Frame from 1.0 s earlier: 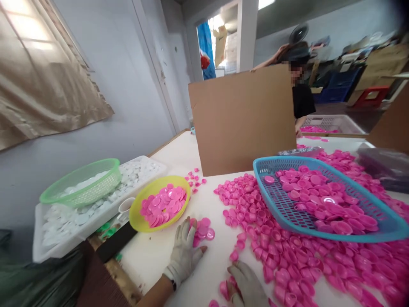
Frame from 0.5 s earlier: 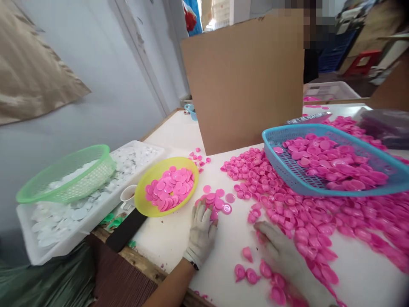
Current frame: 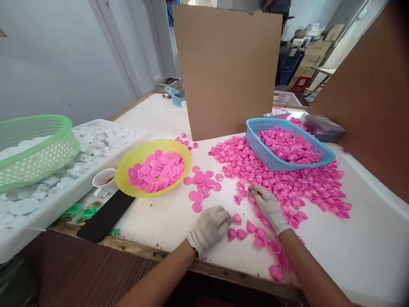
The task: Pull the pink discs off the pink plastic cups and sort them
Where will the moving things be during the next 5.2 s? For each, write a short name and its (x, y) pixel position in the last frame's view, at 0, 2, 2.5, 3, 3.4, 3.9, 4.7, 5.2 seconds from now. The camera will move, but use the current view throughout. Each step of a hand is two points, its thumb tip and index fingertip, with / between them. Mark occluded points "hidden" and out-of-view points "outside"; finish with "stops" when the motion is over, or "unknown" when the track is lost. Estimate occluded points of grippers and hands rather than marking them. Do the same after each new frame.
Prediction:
pink plastic disc: hidden hidden (234, 213) (223, 231) (221, 229) (218, 224) (223, 217) hidden
pink plastic cup: hidden hidden (223, 230) (219, 234) (222, 235) (219, 228) (223, 220) hidden

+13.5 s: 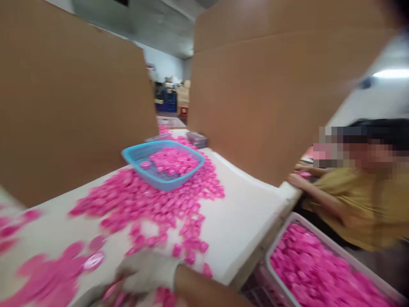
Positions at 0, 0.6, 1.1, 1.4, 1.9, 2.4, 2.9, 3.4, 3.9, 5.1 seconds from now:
pink plastic cup with disc: (115, 295) outside outside (108, 305) outside outside hidden hidden hidden hidden
pink plastic disc: hidden hidden hidden hidden hidden hidden hidden (126, 287) (125, 286) (114, 300)
pink plastic cup: hidden hidden hidden hidden hidden hidden (120, 277) (126, 271) (137, 265) (105, 302)
right hand: (122, 299)/(125, 296) outside outside/(117, 306) (120, 301)/(114, 301) (122, 302)/outside outside (145, 196)/(143, 189) (135, 271)/(135, 274) (140, 262)/(142, 260) (130, 294)/(117, 300)

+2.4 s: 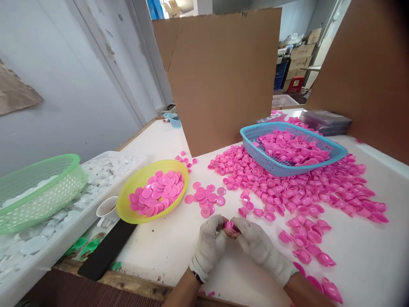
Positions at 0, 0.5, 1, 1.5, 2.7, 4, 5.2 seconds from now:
pink plastic cup: hidden (245, 214) (247, 214) (254, 215) (235, 222) hidden hidden
pink plastic cup: hidden hidden hidden hidden hidden (246, 204) (234, 220)
left hand: (226, 229)/(229, 229) (200, 215)/(202, 209) (239, 223)/(243, 226) (239, 218)/(236, 215) (237, 229)/(236, 220) (210, 204)/(212, 201) (231, 221)/(229, 217)
right hand: (236, 234)/(234, 237) (269, 165)/(265, 159) (249, 218)/(247, 220) (252, 214)/(252, 214) (244, 229)/(237, 226) (250, 203)/(246, 200) (236, 219)/(241, 227)

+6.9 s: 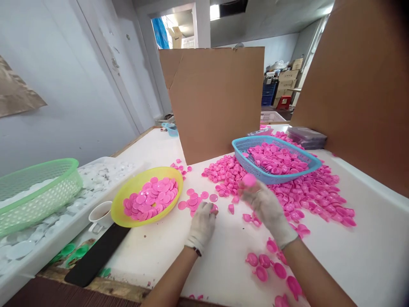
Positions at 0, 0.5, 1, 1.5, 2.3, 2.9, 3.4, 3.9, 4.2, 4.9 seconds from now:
pink plastic disc: (215, 209) (217, 221) (216, 219) (218, 219) (227, 208) hidden hidden hidden hidden hidden
pink plastic cup: (231, 209) (228, 211) (220, 218) (218, 215) (229, 208) hidden hidden hidden hidden hidden
pink plastic disc: (213, 198) (213, 198) (213, 198) (213, 198) (213, 198) (218, 211) (218, 216) stops
pink plastic cup: hidden hidden hidden hidden hidden (236, 202) (223, 215) (223, 212) (220, 213) (219, 215)
left hand: (213, 214)/(216, 211) (215, 220)/(215, 223) (217, 216)/(219, 218) (221, 219)/(220, 215) (217, 215)/(219, 213) (215, 212)/(217, 211) (220, 215)/(216, 216) (221, 217)/(219, 209) (218, 218)/(220, 213) (218, 220)/(218, 212)
right hand: (247, 193)/(242, 188) (229, 213)/(226, 214) (221, 217)/(220, 216) (218, 221)/(218, 220) (229, 211)/(232, 210) (238, 204)/(235, 204) (227, 216)/(227, 215) (222, 222)/(224, 217) (223, 219)/(224, 218) (221, 222)/(222, 221)

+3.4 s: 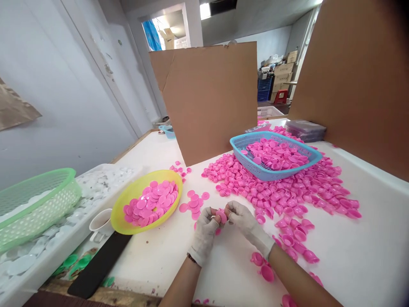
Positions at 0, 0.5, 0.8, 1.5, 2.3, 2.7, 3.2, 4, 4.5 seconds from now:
pink plastic disc: (219, 217) (221, 217) (220, 217) (219, 217) (266, 158) hidden hidden hidden hidden
pink plastic cup: (224, 216) (223, 213) (220, 213) (219, 216) (265, 161) hidden hidden hidden hidden
pink plastic disc: hidden hidden hidden hidden (218, 226) (223, 226) (224, 224) (221, 220) (223, 220)
pink plastic cup: hidden hidden hidden hidden (243, 212) (237, 213) (230, 215) (221, 216) (223, 217)
left hand: (220, 215)/(217, 217) (222, 217)/(220, 209) (219, 219)/(221, 214) (219, 221)/(219, 213) (215, 227)/(217, 227) (222, 224)/(221, 221) (226, 222)/(222, 222) (225, 221)/(223, 218) (223, 222)/(224, 218)
right hand: (229, 216)/(229, 215) (223, 223)/(225, 217) (224, 220)/(225, 219) (222, 223)/(223, 222) (262, 187)/(259, 178) (242, 212)/(241, 211) (233, 214)/(235, 219) (223, 222)/(226, 226) (223, 222)/(227, 225)

